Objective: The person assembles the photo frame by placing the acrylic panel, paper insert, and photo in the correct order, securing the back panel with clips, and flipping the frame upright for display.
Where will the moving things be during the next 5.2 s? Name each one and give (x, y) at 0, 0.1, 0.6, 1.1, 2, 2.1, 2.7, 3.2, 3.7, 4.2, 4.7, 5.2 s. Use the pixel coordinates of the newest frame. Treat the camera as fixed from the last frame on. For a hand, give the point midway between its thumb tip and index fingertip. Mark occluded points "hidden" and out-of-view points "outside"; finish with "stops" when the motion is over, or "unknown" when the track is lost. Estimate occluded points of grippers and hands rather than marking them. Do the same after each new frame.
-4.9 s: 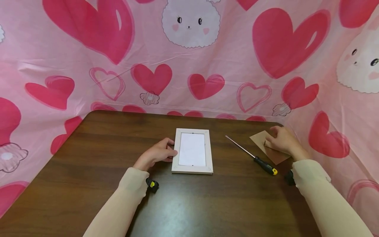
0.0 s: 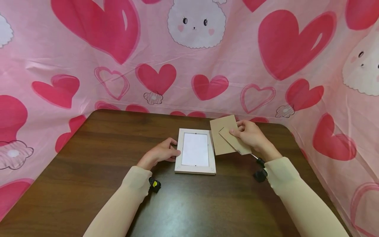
brown cardboard back panel with stand: (225, 135) (222, 137) (208, 143) (200, 144) (195, 146) stops
right hand: (233, 129) (230, 131) (215, 138) (207, 138) (204, 141) (204, 140) (203, 142) stops

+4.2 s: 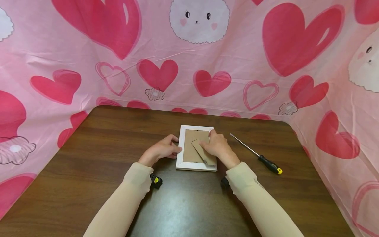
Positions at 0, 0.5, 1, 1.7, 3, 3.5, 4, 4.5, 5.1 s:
screwdriver with black and yellow handle: (260, 157) (260, 157) (260, 157) (260, 157) (260, 157) (260, 157) (255, 148) (238, 140) (231, 137)
right hand: (205, 140) (203, 140) (203, 140) (203, 140) (256, 150) (262, 162) (257, 151) (238, 142) (231, 139)

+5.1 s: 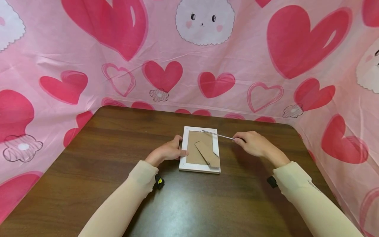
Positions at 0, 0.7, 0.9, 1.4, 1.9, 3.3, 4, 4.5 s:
screwdriver with black and yellow handle: (235, 139) (233, 137) (233, 136) (234, 137) (232, 137) (225, 142) (221, 146) (220, 147)
right hand: (235, 141) (233, 139) (233, 138) (231, 140) (227, 139) (223, 144) (226, 151) (226, 151)

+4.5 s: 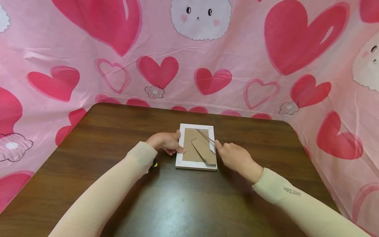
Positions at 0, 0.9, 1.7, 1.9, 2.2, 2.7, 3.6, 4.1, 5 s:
screwdriver with black and yellow handle: (216, 145) (216, 145) (225, 144) (223, 146) (217, 148) (213, 151) (204, 153) stops
right hand: (223, 149) (220, 150) (224, 147) (222, 150) (218, 153) (214, 153) (213, 158) stops

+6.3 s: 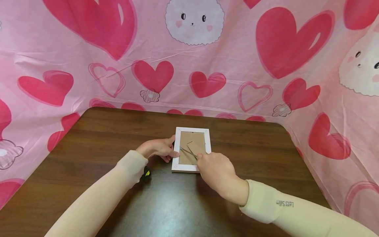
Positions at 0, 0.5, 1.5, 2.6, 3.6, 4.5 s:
screwdriver with black and yellow handle: (198, 157) (199, 156) (205, 156) (208, 156) (207, 157) (220, 153)
right hand: (205, 166) (203, 170) (205, 163) (207, 162) (206, 162) (219, 158)

